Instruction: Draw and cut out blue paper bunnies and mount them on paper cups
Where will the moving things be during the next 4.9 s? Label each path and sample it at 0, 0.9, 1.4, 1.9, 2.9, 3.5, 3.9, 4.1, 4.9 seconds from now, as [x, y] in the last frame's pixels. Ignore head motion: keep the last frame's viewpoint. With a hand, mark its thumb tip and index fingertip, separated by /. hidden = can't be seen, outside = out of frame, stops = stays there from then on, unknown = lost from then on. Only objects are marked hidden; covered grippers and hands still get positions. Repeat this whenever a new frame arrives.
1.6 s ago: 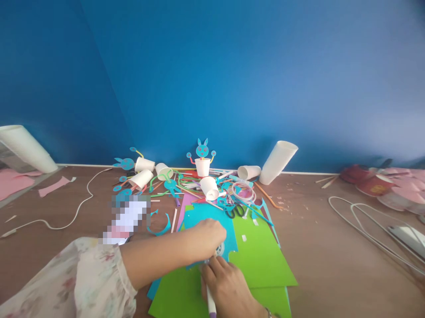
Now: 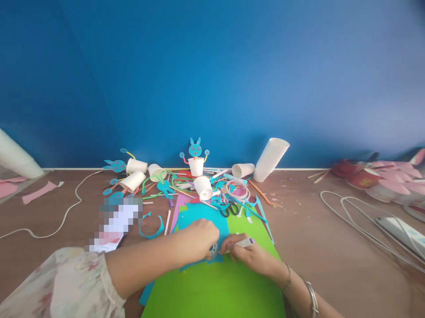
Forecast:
clear tape roll: [212, 249] [201, 234] [190, 245] [193, 254] [193, 256] [192, 256] [190, 257] [190, 256] [187, 258]
white marker with purple end: [240, 245] [239, 225] [225, 223] [224, 225] [222, 231] [208, 268] [205, 273] [204, 276] [193, 237]
left hand: [208, 256]/[207, 249] [202, 243]/[203, 224] [187, 259]/[194, 228] [193, 274]/[195, 235] [195, 275]/[195, 249] [197, 270]/[195, 252] [195, 271]/[195, 252] [195, 269]/[195, 253] [198, 275]/[191, 251]
right hand: [227, 244]/[220, 257] [233, 219]/[222, 219] [214, 216]/[212, 225] [211, 219]/[212, 229] [205, 231]/[210, 234] [200, 262]/[197, 264] [198, 260]/[196, 265] [199, 262]/[194, 265] [194, 245]/[192, 248]

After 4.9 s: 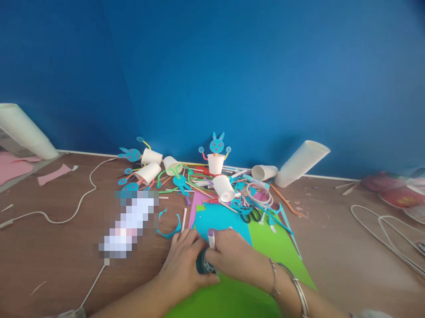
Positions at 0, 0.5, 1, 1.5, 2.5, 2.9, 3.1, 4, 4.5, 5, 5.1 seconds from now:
clear tape roll: [204, 262] [207, 261] [211, 262] [204, 231] [244, 251] [245, 253] [244, 252] [239, 252] stops
white marker with purple end: [212, 241] [227, 262] [237, 245] [247, 224] [279, 229] [273, 248] [270, 260] [257, 274] [251, 233] [261, 257] [259, 261]
left hand: [216, 283]/[208, 255] [215, 277]/[211, 254] [215, 282]/[211, 253] [209, 238]/[205, 226] [246, 265]/[247, 240] [246, 265]/[248, 243] [248, 263]/[249, 244] [243, 262]/[248, 249] [246, 268]/[243, 245] [243, 265]/[245, 245] [243, 264]/[244, 245]
right hand: [214, 250]/[211, 254] [217, 260]/[218, 267] [226, 242]/[229, 251] [242, 217]/[246, 227] [271, 224]/[274, 231] [260, 246]/[263, 249] [260, 256]/[261, 257] [254, 261]/[248, 261] [251, 243]/[256, 243] [254, 253]/[253, 257] [254, 253]/[253, 257]

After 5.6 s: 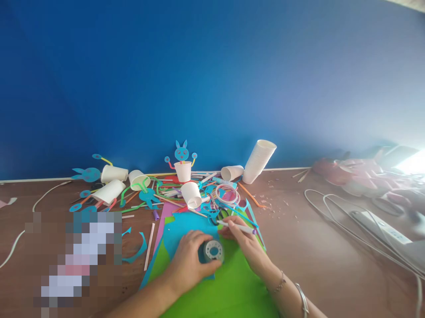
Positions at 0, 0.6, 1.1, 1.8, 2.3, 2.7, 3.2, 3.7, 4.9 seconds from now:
clear tape roll: [212, 252] [176, 241] [173, 235] [171, 233] stops
white marker with purple end: [237, 227] [231, 225] [200, 237] [197, 247] [197, 249] [197, 249] [195, 246] stops
left hand: [216, 260]/[213, 240] [176, 251]/[176, 228] [174, 244]/[174, 223] [172, 240]/[170, 223] stops
right hand: [230, 221]/[224, 224] [225, 215]/[220, 224] [187, 233]/[193, 240] [185, 244]/[193, 248] [184, 247]/[192, 251] [185, 248]/[193, 251] [182, 245]/[191, 249] [182, 242]/[190, 246] [185, 241]/[193, 245]

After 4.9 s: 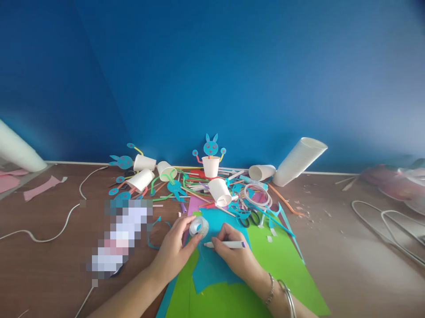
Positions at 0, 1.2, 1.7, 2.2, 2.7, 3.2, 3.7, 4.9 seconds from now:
white marker with purple end: [225, 245] [234, 245] [232, 246] [229, 242] [230, 240] [233, 242] [234, 244] [225, 246]
right hand: [213, 238]/[221, 245] [222, 240]/[230, 245] [221, 242]/[228, 248] [219, 236]/[226, 243] [219, 232]/[226, 240] [224, 236]/[230, 242] [225, 243]/[231, 245] [214, 240]/[222, 248]

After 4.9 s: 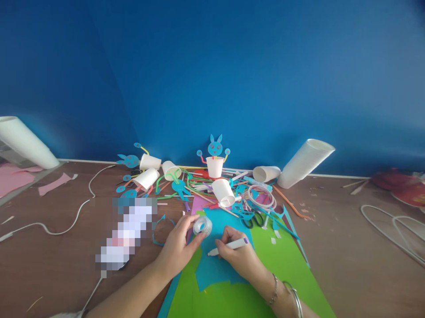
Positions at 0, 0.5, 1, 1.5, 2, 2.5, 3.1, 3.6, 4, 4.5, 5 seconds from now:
white marker with purple end: [228, 246] [227, 243] [230, 246] [230, 243] [229, 246] [228, 245] [229, 245] [237, 246] [236, 246] [235, 242] [235, 242]
right hand: [217, 240]/[225, 247] [215, 237]/[224, 245] [219, 240]/[227, 246] [218, 238]/[225, 245] [218, 240]/[225, 247] [217, 237]/[224, 245] [217, 239]/[224, 246] [226, 240]/[234, 246] [224, 240]/[232, 246] [224, 236]/[233, 243] [224, 236]/[233, 243]

